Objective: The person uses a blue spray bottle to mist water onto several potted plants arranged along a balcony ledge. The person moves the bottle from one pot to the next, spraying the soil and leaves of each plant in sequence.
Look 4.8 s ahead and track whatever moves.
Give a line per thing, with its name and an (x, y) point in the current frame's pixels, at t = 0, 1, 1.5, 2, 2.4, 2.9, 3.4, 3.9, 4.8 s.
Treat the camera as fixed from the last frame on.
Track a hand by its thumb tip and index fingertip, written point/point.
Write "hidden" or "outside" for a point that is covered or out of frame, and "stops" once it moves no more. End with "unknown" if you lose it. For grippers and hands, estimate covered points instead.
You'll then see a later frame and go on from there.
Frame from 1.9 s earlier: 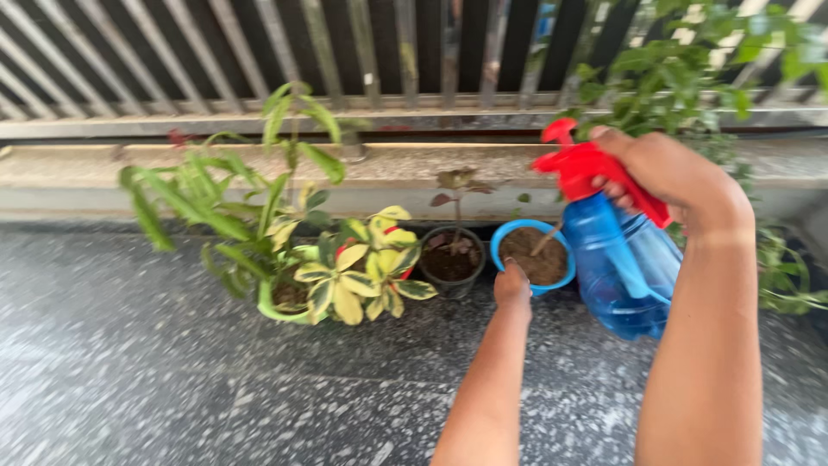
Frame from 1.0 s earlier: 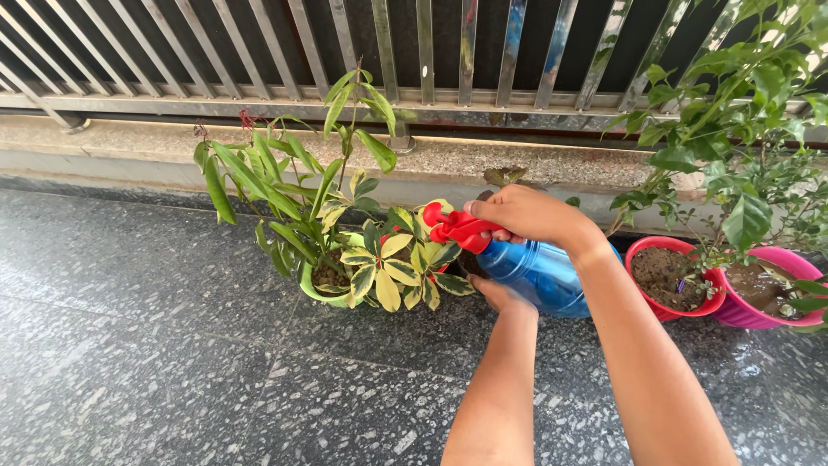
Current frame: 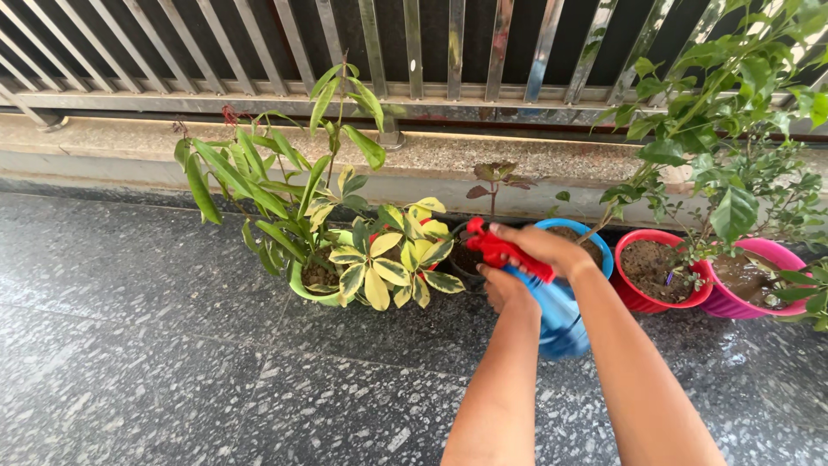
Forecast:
blue spray bottle with red pump head: (541, 295) (524, 316) stops
left hand: (476, 263)/(513, 260) (507, 248)/(514, 277) (511, 253)/(517, 271) (517, 245)/(518, 262) (512, 248)/(520, 264) (512, 244)/(519, 263) (510, 243)/(518, 259) (511, 252)/(514, 267) (512, 253)/(514, 268)
right hand: (493, 228)/(510, 261) (508, 264)/(504, 286) (511, 268)/(506, 283) (512, 268)/(508, 286) (508, 263)/(508, 269) (510, 257)/(516, 257) (510, 261)/(515, 261) (511, 265)/(516, 264) (512, 271)/(511, 272)

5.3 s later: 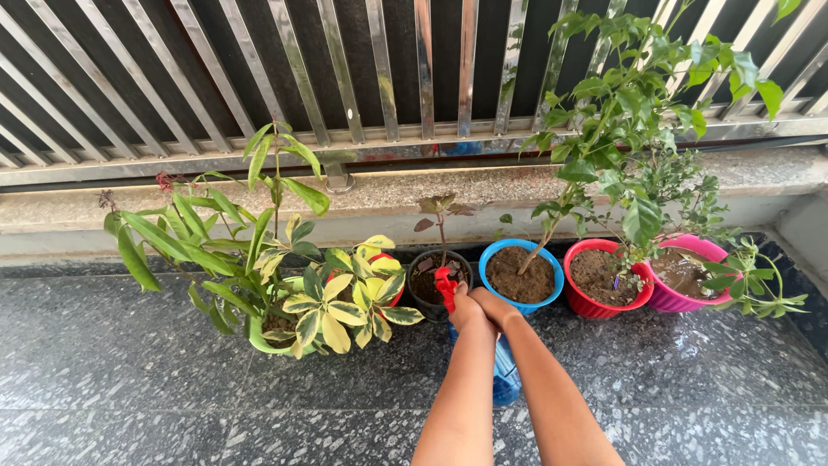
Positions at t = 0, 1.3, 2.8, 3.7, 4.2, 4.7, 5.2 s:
blue spray bottle with red pump head: (488, 339) (513, 341) (489, 338) (460, 335) (444, 339) (484, 347) (490, 338)
left hand: (461, 279)/(468, 290) (498, 274)/(511, 278) (466, 278)/(471, 295) (452, 280)/(454, 305) (434, 288)/(440, 314) (452, 277)/(466, 290) (464, 277)/(476, 294)
right hand: (466, 298)/(464, 299) (512, 270)/(511, 288) (467, 292)/(462, 307) (452, 289)/(448, 303) (448, 311)/(445, 314) (456, 292)/(454, 300) (466, 287)/(467, 298)

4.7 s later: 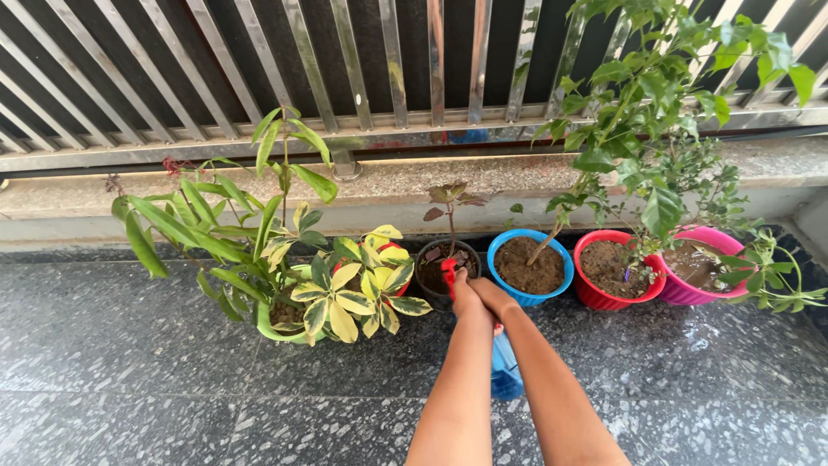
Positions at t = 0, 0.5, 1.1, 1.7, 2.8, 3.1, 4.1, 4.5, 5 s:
blue spray bottle with red pump head: (492, 337) (498, 328) (511, 329) (514, 326) (510, 322) (510, 323) (497, 317) (460, 325) (453, 323)
left hand: (460, 266)/(474, 280) (472, 266)/(485, 284) (498, 258)/(513, 263) (499, 264)/(512, 275) (489, 278)/(490, 293) (488, 276)/(489, 294) (472, 266)/(489, 287) (438, 277)/(468, 288) (425, 285)/(439, 287)
right hand: (464, 281)/(461, 290) (474, 276)/(475, 287) (506, 258)/(505, 276) (511, 255)/(512, 277) (504, 254)/(508, 276) (499, 257)/(503, 276) (472, 261)/(472, 279) (445, 282)/(459, 298) (435, 284)/(445, 301)

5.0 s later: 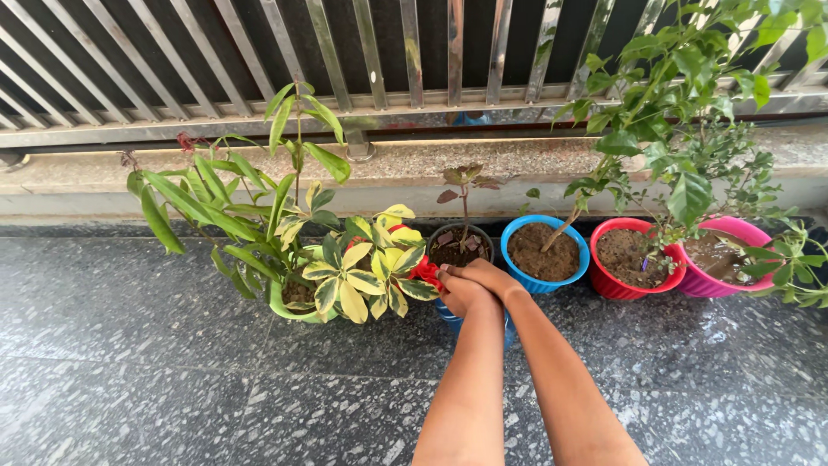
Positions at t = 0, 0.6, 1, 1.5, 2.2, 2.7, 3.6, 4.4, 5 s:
blue spray bottle with red pump head: (463, 308) (453, 307) (455, 307) (495, 315) (492, 303) (524, 307) (499, 309) stops
left hand: (437, 269)/(450, 271) (436, 261)/(452, 262) (460, 252)/(469, 257) (492, 241)/(493, 263) (510, 243)/(507, 264) (514, 259)/(512, 276) (490, 244)/(498, 262) (495, 246)/(493, 269) (493, 246)/(488, 270)
right hand: (446, 268)/(456, 286) (446, 259)/(452, 278) (471, 242)/(461, 267) (490, 263)/(491, 267) (511, 241)/(509, 265) (530, 240)/(527, 264) (490, 259)/(490, 269) (492, 252)/(487, 271) (477, 260)/(476, 268)

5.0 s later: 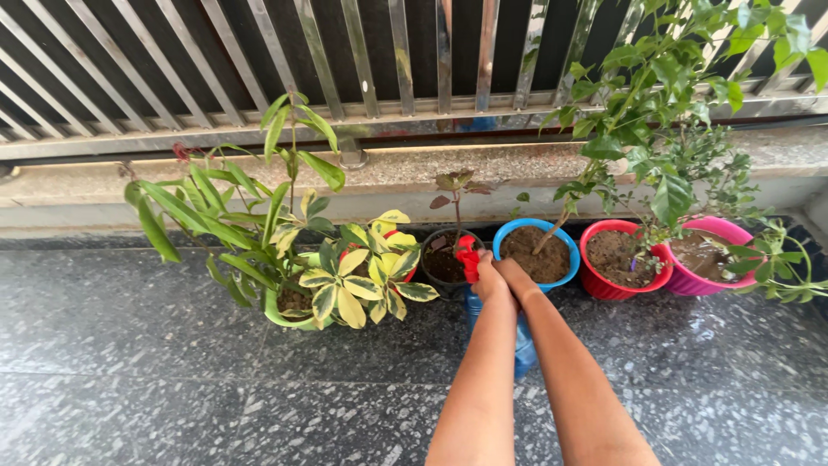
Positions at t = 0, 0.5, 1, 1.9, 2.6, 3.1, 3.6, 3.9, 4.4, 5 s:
blue spray bottle with red pump head: (495, 313) (504, 314) (524, 315) (541, 318) (578, 318) (576, 321) (517, 328) (497, 326) (503, 314) (510, 316)
left hand: (488, 250)/(484, 274) (487, 255)/(488, 269) (517, 250)/(528, 252) (517, 257)/(524, 271) (524, 259)/(530, 270) (523, 261)/(528, 270) (466, 267)/(464, 292) (458, 267)/(460, 289) (479, 252)/(485, 277) (487, 251)/(495, 263)
right hand: (473, 264)/(472, 273) (480, 261)/(484, 268) (523, 244)/(523, 264) (576, 249)/(557, 267) (625, 256)/(605, 271) (619, 252)/(602, 269) (498, 262)/(489, 277) (471, 261)/(466, 277) (476, 263)/(470, 281) (486, 266)/(490, 275)

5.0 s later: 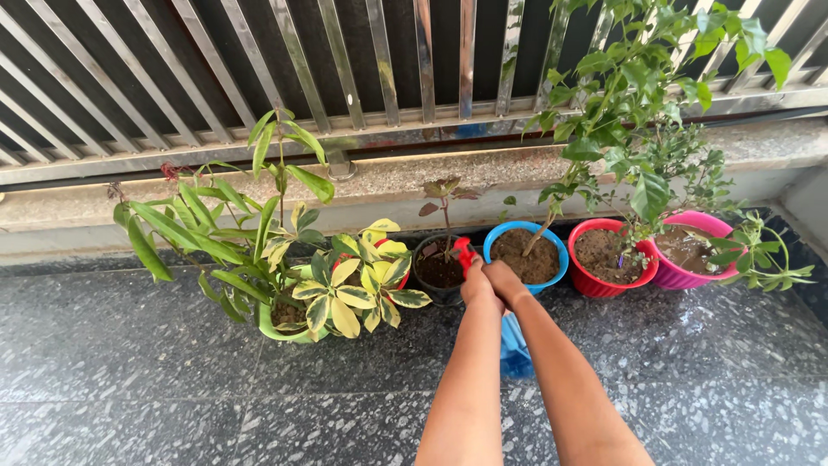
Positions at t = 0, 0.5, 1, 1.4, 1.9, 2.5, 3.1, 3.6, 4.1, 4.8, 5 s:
blue spray bottle with red pump head: (501, 316) (507, 321) (508, 321) (509, 322) (512, 319) (508, 318) (513, 321) (514, 315) (515, 312) (557, 308) (585, 318)
left hand: (475, 252)/(484, 264) (495, 251)/(498, 264) (495, 250)/(497, 264) (494, 254)/(497, 266) (496, 253)/(501, 265) (496, 253)/(491, 273) (488, 258)/(504, 265) (489, 260)/(505, 272) (505, 259)/(521, 269) (558, 272)/(564, 300) (570, 276)/(570, 302)
right hand: (475, 267)/(480, 277) (487, 261)/(491, 269) (493, 254)/(492, 270) (493, 257)/(493, 272) (494, 254)/(493, 271) (494, 252)/(486, 270) (498, 251)/(505, 270) (510, 247)/(503, 275) (512, 245)/(516, 267) (600, 240)/(573, 266) (624, 252)/(603, 272)

